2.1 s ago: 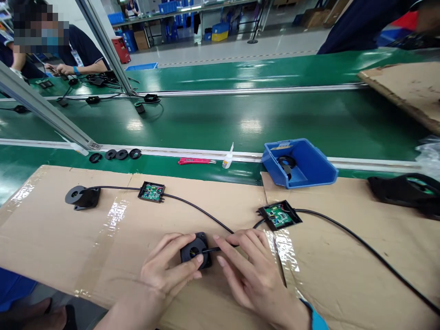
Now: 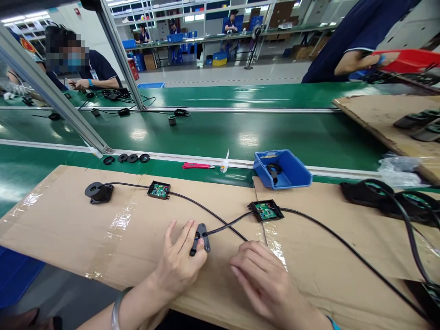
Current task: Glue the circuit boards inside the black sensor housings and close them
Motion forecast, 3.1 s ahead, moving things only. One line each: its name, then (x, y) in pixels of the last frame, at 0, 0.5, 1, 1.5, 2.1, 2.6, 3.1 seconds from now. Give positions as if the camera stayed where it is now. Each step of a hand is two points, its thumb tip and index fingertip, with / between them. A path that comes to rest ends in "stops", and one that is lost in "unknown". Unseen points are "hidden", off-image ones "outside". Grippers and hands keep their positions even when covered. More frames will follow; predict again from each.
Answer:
black sensor housing with cable and circuit box: (200, 241) (199, 240) (199, 237) (205, 244) (206, 251) stops
black ring-shaped cap: (198, 240) (198, 238) (196, 234) (203, 246) (204, 249) stops
left hand: (199, 246)/(202, 249) (199, 247)/(202, 248) (197, 245)/(203, 244) (203, 248)/(202, 220) (209, 237)/(213, 223) (211, 239)/(215, 224) (200, 222)/(213, 225)
right hand: (239, 265)/(229, 269) (220, 264)/(199, 249) (213, 253)/(210, 229) (213, 247)/(203, 222) (211, 246)/(200, 225) (208, 250)/(199, 228) (211, 248)/(198, 231)

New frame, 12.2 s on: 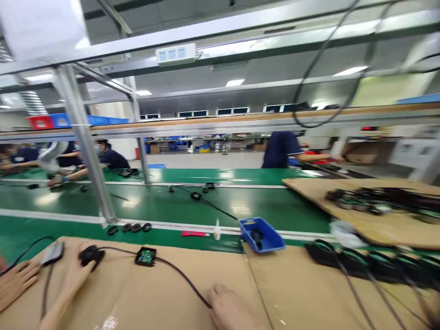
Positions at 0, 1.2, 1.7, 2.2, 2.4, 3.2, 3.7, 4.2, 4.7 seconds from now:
black sensor housing with cable and circuit box: (322, 253) (231, 273) (189, 280) (190, 285) (195, 281) (201, 302) stops
small white glue bottle: (217, 231) (217, 231) (217, 231) (217, 231) (217, 230) (239, 267) (235, 274) (232, 275) (230, 276)
right hand: (216, 300)/(208, 296) (252, 310)/(246, 267) (289, 314)/(273, 280) (217, 235)/(218, 230) (212, 225)/(213, 225) (241, 257)/(237, 263) (230, 275)/(229, 270) (226, 279)/(225, 270) (224, 280)/(224, 273)

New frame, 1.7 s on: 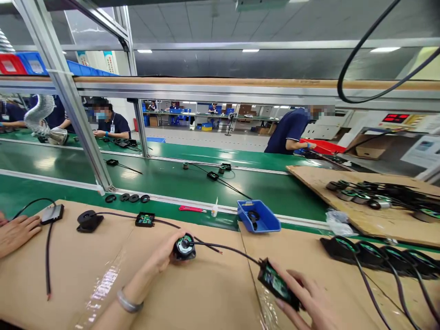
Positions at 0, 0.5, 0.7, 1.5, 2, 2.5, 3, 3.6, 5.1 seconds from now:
black sensor housing with cable and circuit box: (184, 247) (185, 253) (190, 250) (194, 266) (193, 266) (193, 266) (194, 264) (193, 264) (205, 283)
small white glue bottle: (215, 209) (215, 209) (216, 208) (235, 243) (230, 249) stops
left hand: (190, 229)/(192, 236) (194, 237)/(193, 244) (196, 249)/(198, 238) (202, 277)/(203, 248) (201, 275)/(205, 248) (200, 270)/(205, 248) (201, 269)/(205, 249) (201, 268)/(205, 248) (214, 283)/(212, 266)
right hand: (275, 285)/(265, 257) (215, 213)/(217, 207) (211, 202)/(212, 203) (239, 236)/(233, 240) (226, 250)/(225, 246) (222, 254)/(222, 246) (220, 255)/(220, 248) (222, 254)/(221, 249) (223, 254)/(222, 245)

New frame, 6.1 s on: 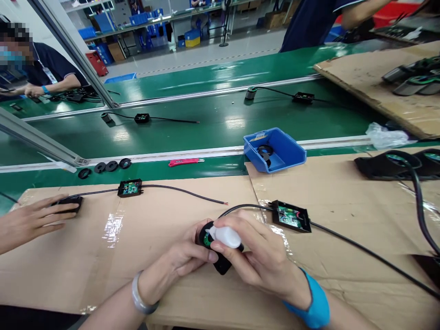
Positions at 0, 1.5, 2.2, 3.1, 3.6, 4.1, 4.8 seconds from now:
black sensor housing with cable and circuit box: (212, 245) (215, 240) (192, 215) (193, 218) (190, 234) (190, 234) (195, 220)
small white glue bottle: (226, 237) (248, 220) (216, 152) stops
black ring-shaped cap: hidden hidden hidden (260, 149) (204, 222) (167, 212) (187, 216)
left hand: (221, 262)/(218, 237) (224, 262)/(212, 230) (199, 223)/(191, 206) (198, 222)/(187, 192) (182, 222)/(192, 205) (162, 213)/(172, 200) (189, 221)/(194, 204)
right hand: (217, 238)/(214, 237) (239, 222)/(238, 212) (209, 148)/(211, 147) (252, 155)/(254, 150) (214, 225)/(202, 199) (206, 234)/(202, 201) (211, 221)/(210, 213)

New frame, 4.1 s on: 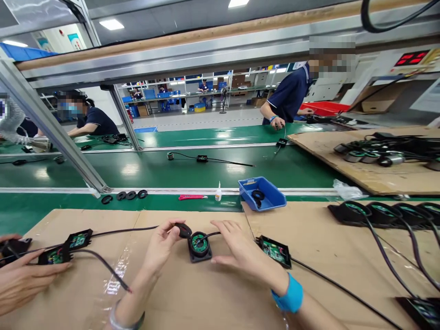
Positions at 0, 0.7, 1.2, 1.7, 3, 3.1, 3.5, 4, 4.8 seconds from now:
black sensor housing with cable and circuit box: (199, 247) (202, 242) (204, 236) (204, 235) (204, 239) (204, 239) (203, 237) (202, 239) (199, 242)
black ring-shaped cap: (182, 230) (196, 240) (200, 239) (201, 240) (201, 240) (202, 240) (201, 239) (201, 241) (199, 243)
left hand: (181, 228)/(185, 223) (196, 245)/(201, 230) (203, 247)/(206, 242) (201, 250)/(207, 243) (201, 250)/(206, 249) (200, 249)/(207, 248) (201, 249)/(210, 246) (194, 256)/(206, 240) (205, 241)/(206, 228)
right hand: (210, 260)/(208, 227) (215, 247)/(214, 240) (225, 244)/(215, 235) (227, 245)/(214, 233) (216, 253)/(207, 243) (215, 253)/(207, 243) (213, 250)/(206, 246) (214, 256)/(205, 247) (213, 260)/(203, 250)

